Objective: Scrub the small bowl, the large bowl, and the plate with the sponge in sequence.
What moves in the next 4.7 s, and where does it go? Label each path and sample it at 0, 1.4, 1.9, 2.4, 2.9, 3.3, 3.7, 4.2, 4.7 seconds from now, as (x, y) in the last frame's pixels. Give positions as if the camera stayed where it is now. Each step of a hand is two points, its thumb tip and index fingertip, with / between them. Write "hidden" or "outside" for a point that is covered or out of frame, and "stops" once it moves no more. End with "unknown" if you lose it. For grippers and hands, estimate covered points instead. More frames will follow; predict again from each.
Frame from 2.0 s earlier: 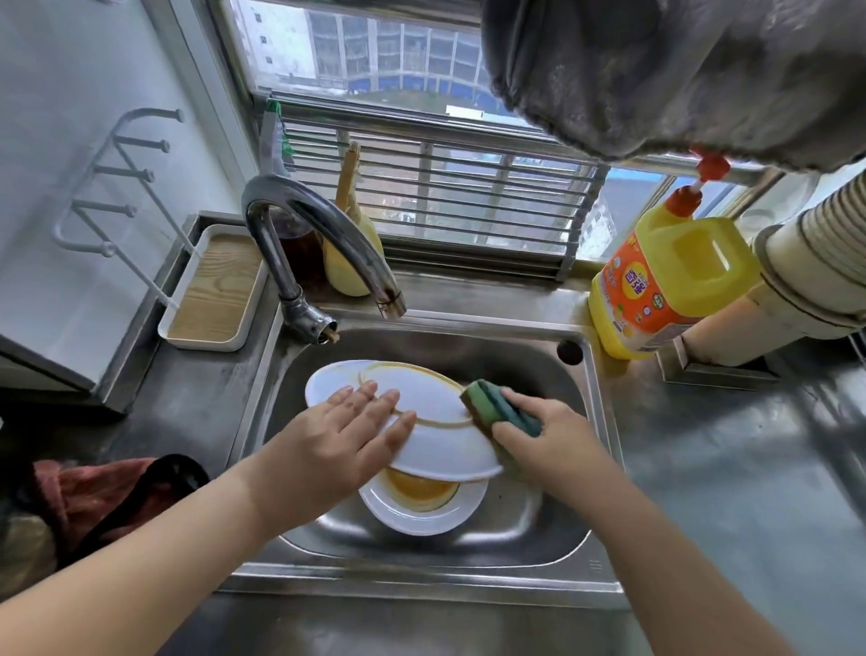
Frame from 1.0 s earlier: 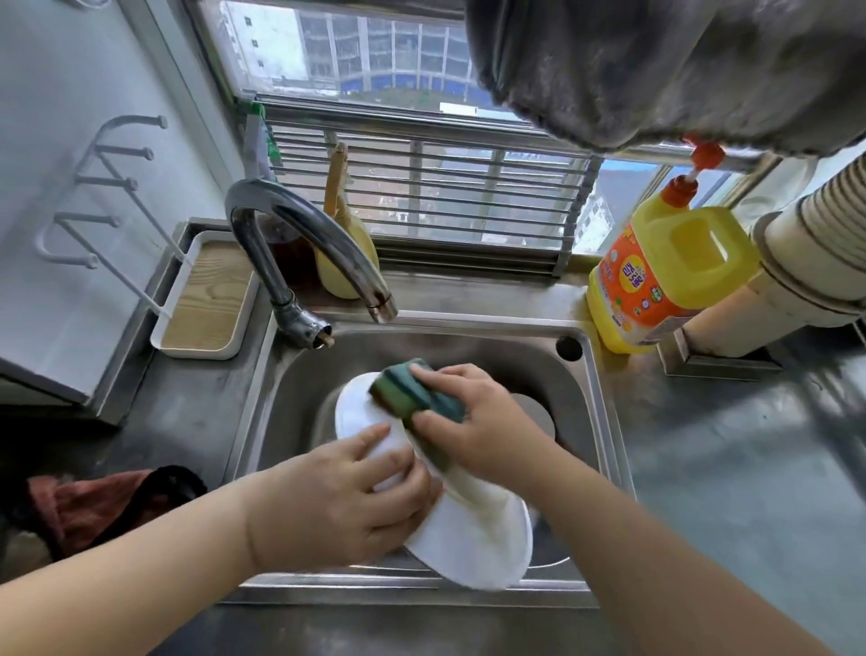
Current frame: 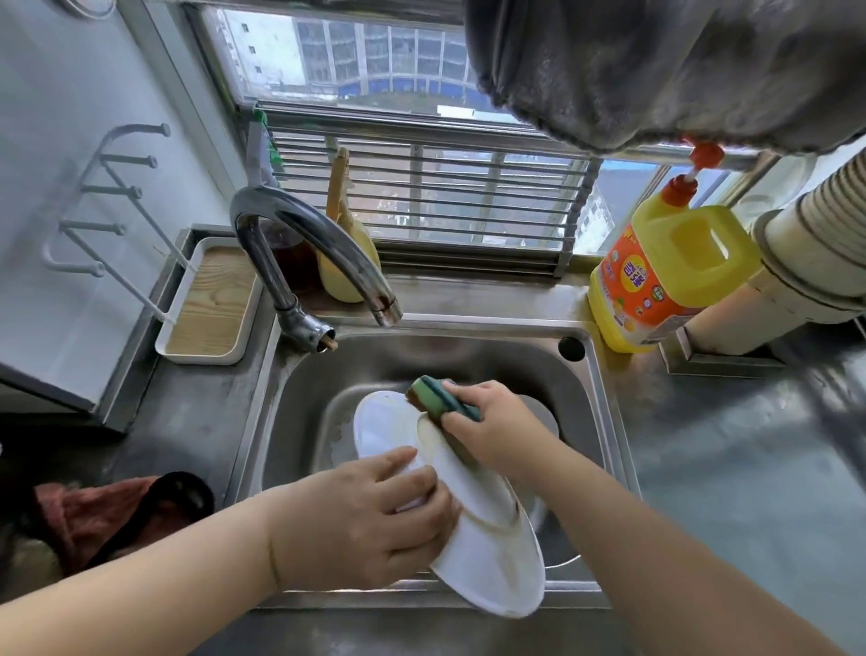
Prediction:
green and yellow sponge: (441, 402) (527, 446) (569, 424) (584, 452) (548, 437) (469, 420) (444, 357) (394, 380) (501, 374)
flat white plate: (451, 498) (424, 452) (439, 421) (450, 468) (434, 469) (424, 475) (424, 466) (406, 459) (419, 432)
left hand: (433, 516)/(447, 506) (413, 491)/(434, 477) (390, 445)/(357, 356) (409, 479)/(411, 429) (385, 454)/(391, 436) (376, 451)/(391, 451) (395, 431)/(404, 429) (381, 414)/(396, 412) (376, 402)/(396, 407)
right hand: (438, 412)/(433, 373) (504, 464)/(485, 440) (543, 439)/(518, 406) (559, 476)/(548, 391) (519, 447)/(545, 388) (444, 445)/(481, 359) (425, 365)/(456, 311) (381, 401)/(396, 335) (493, 351)/(498, 346)

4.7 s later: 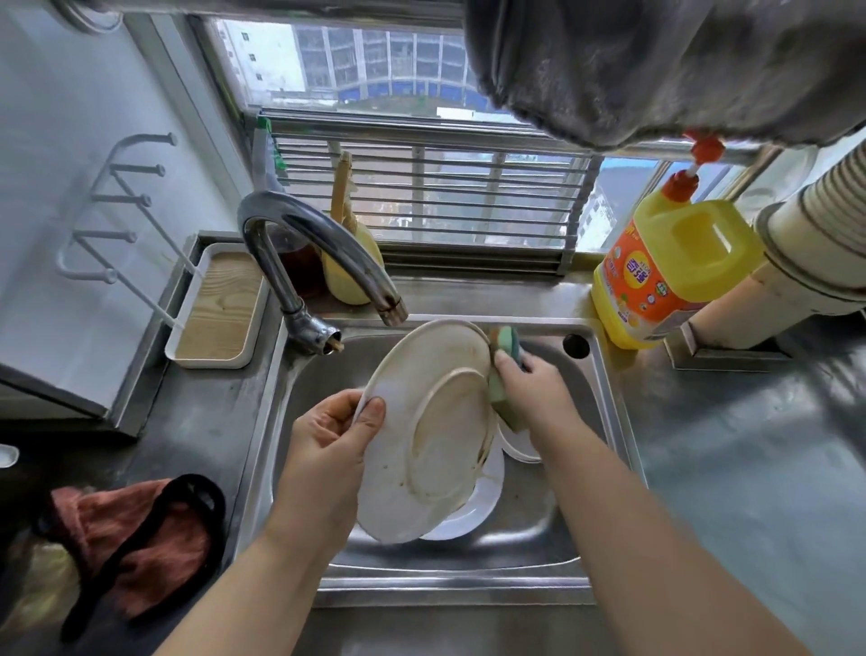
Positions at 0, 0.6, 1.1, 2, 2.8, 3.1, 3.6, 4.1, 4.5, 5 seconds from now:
green and yellow sponge: (506, 372) (510, 466) (558, 397) (443, 369) (432, 368) (424, 365) (524, 426) (490, 339) (500, 333) (440, 366)
flat white plate: (426, 430) (430, 416) (463, 467) (428, 444) (428, 443) (436, 429) (437, 429) (461, 448) (456, 440) (434, 432)
left hand: (384, 400)/(403, 405) (373, 398)/(388, 404) (411, 462)/(413, 433) (399, 396)/(409, 400) (400, 393)/(415, 394) (403, 385)/(416, 387) (390, 404)/(398, 408) (413, 393)/(426, 393) (402, 400)/(415, 402) (406, 389)/(418, 391)
right hand: (498, 350)/(503, 345) (505, 432)/(488, 437) (527, 413)/(546, 352) (419, 379)/(452, 324) (410, 381)/(442, 322) (401, 375)/(436, 317) (515, 399)/(518, 391) (477, 353)/(488, 290) (494, 333)/(520, 304) (420, 381)/(449, 328)

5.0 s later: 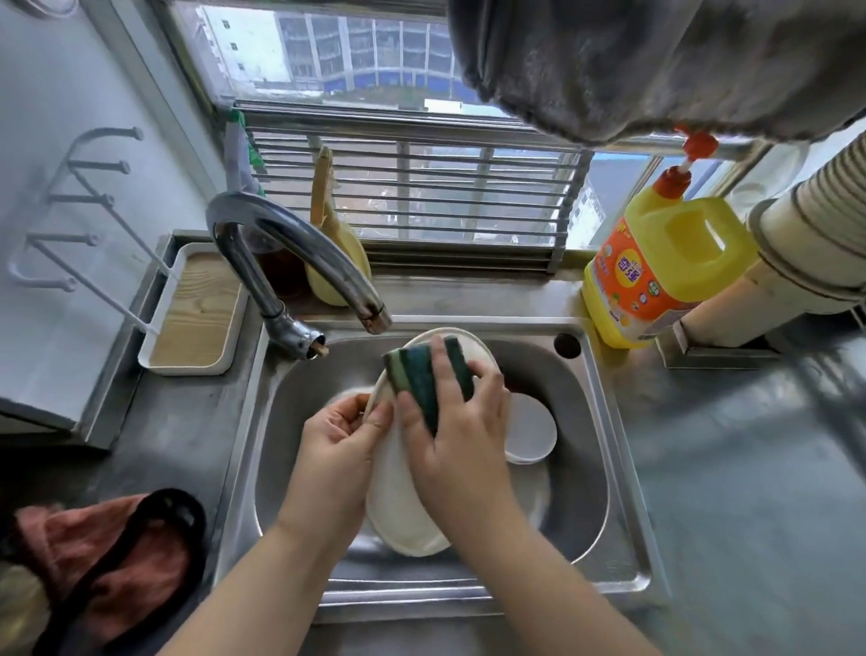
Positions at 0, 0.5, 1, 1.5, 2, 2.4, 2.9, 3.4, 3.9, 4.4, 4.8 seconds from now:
green and yellow sponge: (428, 375) (436, 347) (498, 432) (483, 348) (428, 422) (437, 432) (460, 455) (492, 416) (476, 338) (476, 388) (486, 450)
flat white plate: (422, 444) (412, 444) (424, 417) (445, 449) (453, 449) (434, 422) (416, 419) (420, 417) (440, 431) (413, 435) (398, 422)
left hand: (392, 399)/(404, 401) (394, 393)/(405, 397) (378, 416)/(382, 411) (395, 401)/(404, 400) (375, 403)/(393, 410) (364, 400)/(377, 399) (347, 394)/(358, 393) (358, 404)/(371, 405) (382, 418)/(397, 419) (341, 407)/(347, 411) (328, 400)/(333, 403)
right hand: (406, 391)/(437, 333) (420, 352)/(453, 306) (494, 410)/(484, 406) (464, 363)/(482, 303) (408, 447)/(425, 378) (419, 461)/(432, 393) (450, 481)/(451, 413) (473, 432)/(492, 388) (462, 346)/(486, 312) (469, 401)/(487, 360) (477, 470)/(484, 419)

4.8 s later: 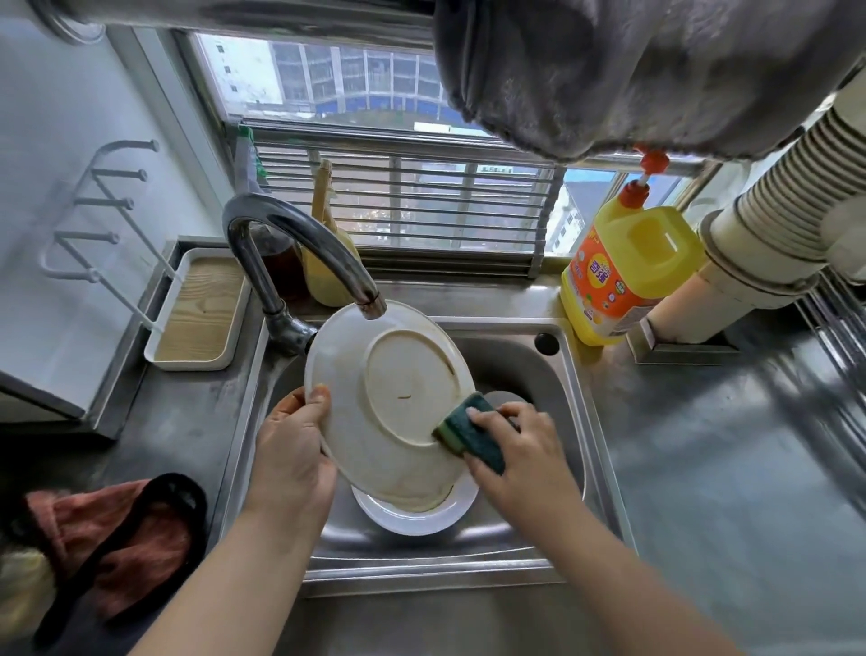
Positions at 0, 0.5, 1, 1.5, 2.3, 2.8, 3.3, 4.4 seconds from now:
green and yellow sponge: (471, 430) (484, 366) (479, 317) (463, 416) (409, 370) (410, 380) (416, 402) (460, 449)
flat white plate: (391, 402) (402, 400) (415, 389) (387, 363) (427, 390) (421, 389) (406, 389) (401, 395)
left hand: (327, 382)/(333, 383) (338, 375)/(347, 376) (349, 362)/(358, 363) (325, 346)/(332, 342) (361, 370)/(370, 368) (357, 379)/(365, 374) (344, 374)/(349, 372) (341, 384)/(345, 381)
right hand: (463, 448)/(469, 403) (479, 397)/(485, 351) (477, 347)/(482, 305) (452, 430)/(459, 384) (399, 394)/(407, 343) (402, 406)/(404, 355) (406, 431)/(405, 376) (453, 485)/(453, 427)

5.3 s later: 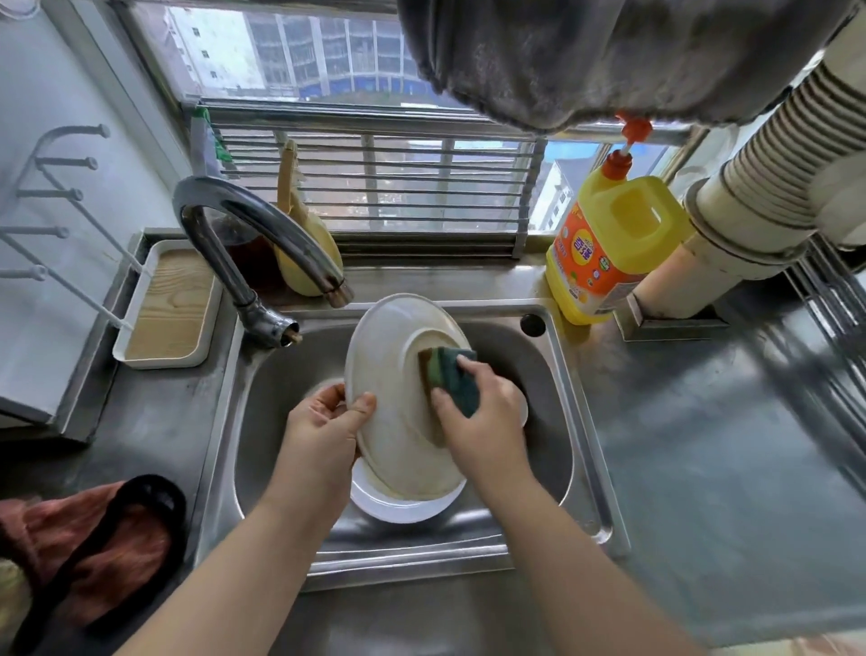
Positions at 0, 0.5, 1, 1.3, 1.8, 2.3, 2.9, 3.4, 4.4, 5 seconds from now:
green and yellow sponge: (451, 379) (541, 433) (590, 444) (512, 448) (453, 469) (442, 471) (422, 464) (415, 458) (456, 443) (480, 433)
flat white plate: (407, 396) (464, 375) (417, 434) (363, 416) (316, 383) (330, 396) (319, 410) (307, 414) (317, 414) (331, 415)
large shallow white bowl with brown sauce: (403, 500) (403, 500) (403, 500) (403, 500) (403, 500) (383, 419) (372, 418) (364, 419) (375, 407) (388, 397)
left hand: (371, 394)/(377, 391) (413, 392)/(413, 403) (369, 521)/(400, 495) (349, 483)/(357, 479) (340, 449)/(348, 450) (339, 462)/(345, 464) (329, 476)/(341, 465) (332, 453)/(333, 450) (323, 455)/(329, 456) (334, 449)/(338, 445)
right hand: (432, 389)/(453, 355) (533, 426)/(546, 406) (586, 437)/(595, 419) (507, 445)/(500, 451) (436, 452)/(449, 471) (426, 460)/(443, 466) (408, 459)/(432, 457) (399, 452)/(432, 448) (448, 442)/(462, 455) (469, 434)/(485, 446)

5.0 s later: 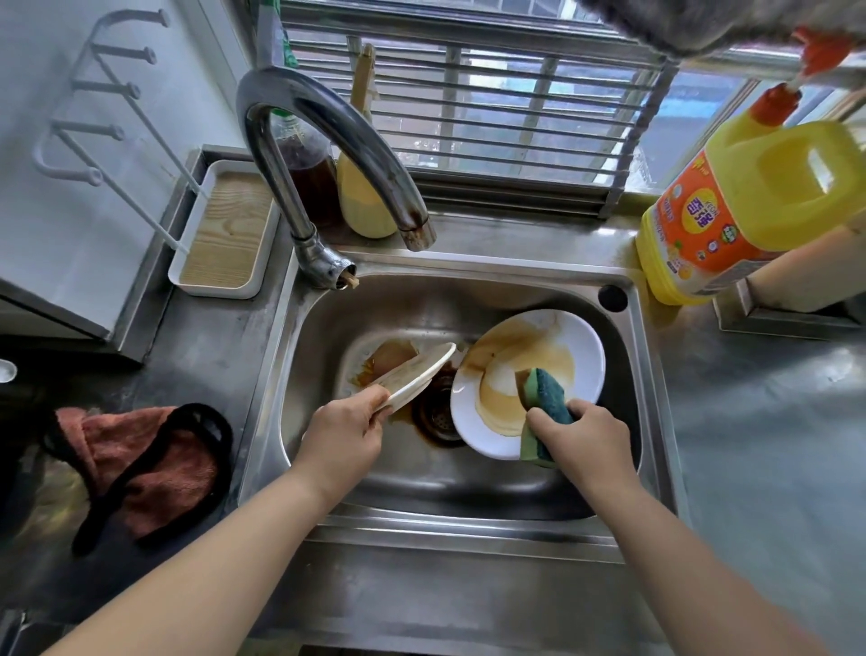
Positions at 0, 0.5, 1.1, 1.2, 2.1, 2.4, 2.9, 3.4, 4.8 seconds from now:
green and yellow sponge: (543, 411) (554, 424) (570, 424) (580, 425) (611, 422) (608, 424) (551, 410) (532, 441) (486, 400)
flat white plate: (406, 380) (423, 390) (421, 401) (422, 400) (430, 387) (410, 389) stops
large shallow white bowl with brown sauce: (528, 384) (599, 394) (606, 410) (604, 404) (595, 362) (589, 355) hidden hidden (407, 352)
left hand: (384, 405)/(388, 401) (398, 402)/(402, 397) (394, 415)/(402, 408) (398, 415)/(407, 409) (441, 446)/(447, 420) (420, 432)/(423, 405) (446, 400)/(466, 399) (423, 437)/(415, 388) (369, 459)/(369, 433)
right hand: (531, 410)/(545, 425) (541, 432)/(571, 421) (555, 435)/(585, 439) (567, 436)/(597, 445) (596, 437)/(620, 431) (595, 438)/(616, 441) (539, 424)/(556, 432) (519, 435)/(511, 451) (476, 385)/(466, 390)

